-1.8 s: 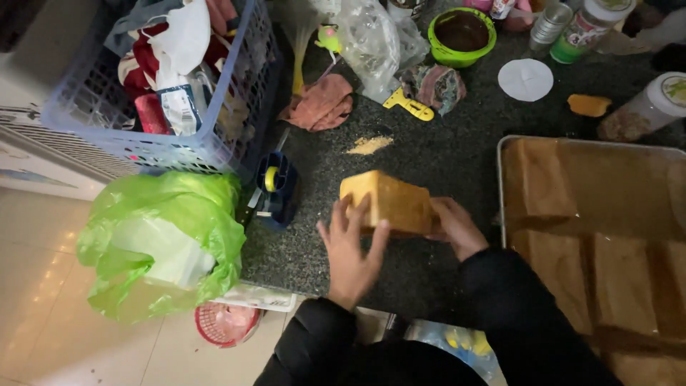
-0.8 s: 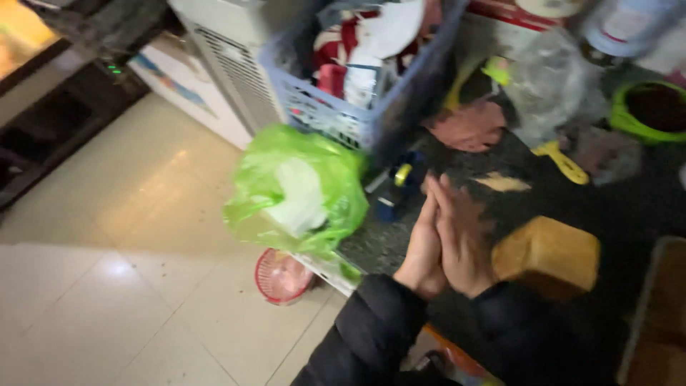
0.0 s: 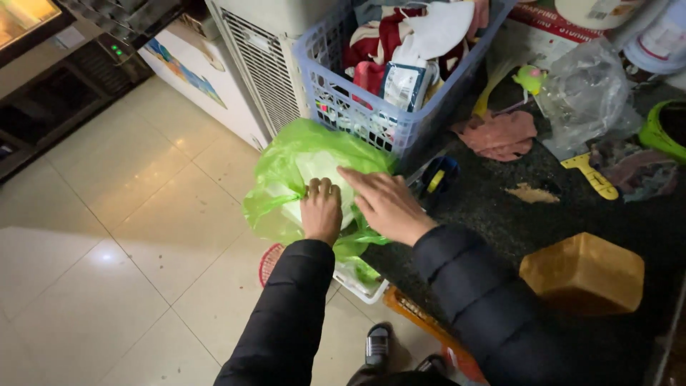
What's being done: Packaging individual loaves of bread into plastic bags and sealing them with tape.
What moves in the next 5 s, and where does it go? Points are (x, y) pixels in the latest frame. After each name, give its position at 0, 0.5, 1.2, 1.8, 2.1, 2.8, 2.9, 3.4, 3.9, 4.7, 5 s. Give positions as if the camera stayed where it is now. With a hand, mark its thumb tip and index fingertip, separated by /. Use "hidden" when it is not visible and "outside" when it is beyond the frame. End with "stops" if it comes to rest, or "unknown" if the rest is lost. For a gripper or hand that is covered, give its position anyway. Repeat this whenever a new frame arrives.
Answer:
clear plastic bread bag: hidden (355, 152) (497, 268) (566, 285) (605, 322) outside outside (560, 370) (589, 292) (580, 275) (586, 278)
left hand: (336, 196)/(333, 195) (347, 134)/(346, 134) (463, 213)/(464, 179) (534, 253)/(524, 244) (607, 297)/(557, 305) (643, 295)/(591, 336) (625, 264)/(573, 311) (570, 272)/(568, 283) (581, 243)/(575, 245) (531, 246)/(538, 237) (529, 259)/(533, 250)
right hand: (359, 196)/(337, 169) (377, 146)/(374, 126) (492, 209)/(491, 172) (573, 227)/(580, 206) (624, 258)/(630, 272) outside outside (676, 312)/(675, 341) (614, 262)/(620, 269) (660, 279)/(618, 271) (624, 288)/(598, 275)

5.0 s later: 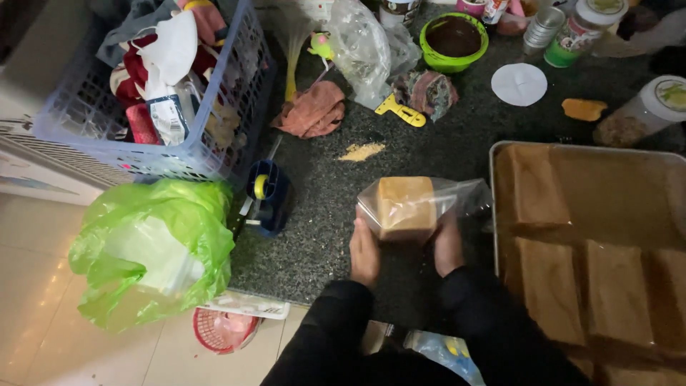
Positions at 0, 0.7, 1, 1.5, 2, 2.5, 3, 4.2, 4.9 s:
golden loaf of bread: (406, 209) (407, 213) (406, 213) (401, 216) (347, 305) (390, 322) (387, 213) (387, 213) (390, 204)
clear plastic bread bag: (416, 208) (411, 211) (408, 211) (402, 214) (353, 305) (382, 311) (384, 206) (391, 194) (393, 188)
left hand: (363, 218)/(372, 205) (359, 214)/(372, 204) (363, 208)/(375, 200) (362, 212)/(378, 202) (333, 318)/(335, 312) (330, 255)/(338, 254) (356, 212)/(353, 210) (339, 157)/(338, 158) (375, 199)/(344, 193)
right hand: (443, 202)/(428, 198) (459, 192)/(439, 194) (448, 200)/(429, 195) (430, 219)/(423, 213) (388, 294)/(373, 280) (406, 238)/(410, 247) (437, 213)/(440, 208) (448, 161)/(450, 144) (400, 200)/(441, 184)

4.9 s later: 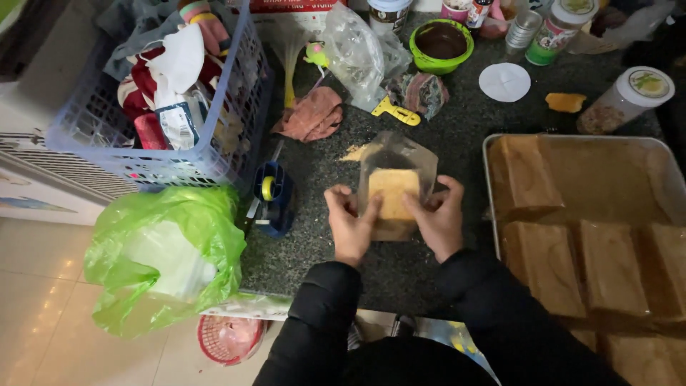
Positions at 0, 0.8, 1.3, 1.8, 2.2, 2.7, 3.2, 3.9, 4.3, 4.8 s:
golden loaf of bread: (393, 200) (393, 192) (389, 200) (390, 198) (392, 198) (399, 199) (397, 196) (370, 194) (366, 196) (365, 197)
clear plastic bread bag: (396, 184) (394, 178) (390, 189) (390, 198) (390, 200) (400, 199) (397, 196) (369, 192) (365, 194) (364, 196)
left hand: (379, 196)/(349, 192) (406, 232)/(407, 210) (375, 158)/(400, 121) (399, 156)/(407, 132) (388, 190)/(388, 170) (400, 201)/(410, 179) (393, 227)/(408, 192) (360, 208)/(369, 189) (287, 210)/(287, 216) (281, 211)/(272, 213)
right hand: (403, 196)/(440, 180) (401, 211)/(402, 197) (394, 223)/(395, 202) (388, 222)/(392, 205) (381, 230)/(391, 202) (387, 224)/(394, 202) (388, 219)/(407, 195) (367, 226)/(365, 180) stops

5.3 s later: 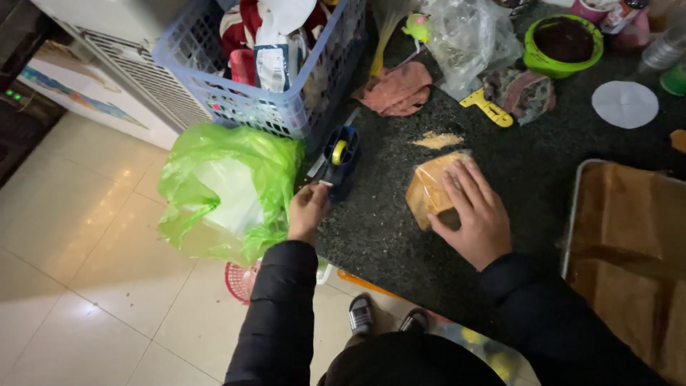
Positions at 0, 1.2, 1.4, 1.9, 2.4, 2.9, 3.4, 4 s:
strip of clear tape: (325, 184) (359, 200) (419, 193) (426, 189) (425, 193) (418, 200) (421, 200) hidden
left hand: (325, 185)/(327, 191) (365, 197)/(361, 198) (426, 186)/(429, 195) (434, 180)/(425, 194) (433, 185)/(425, 196) (421, 189)/(420, 200) (421, 195)/(419, 198) (411, 190)/(388, 163)
right hand: (430, 215)/(443, 174) (427, 211)/(440, 174) (425, 210)/(440, 174) (423, 209)/(441, 174) (425, 212)/(441, 174) (428, 213)/(433, 181) (430, 218)/(426, 185) (430, 228)/(505, 190)

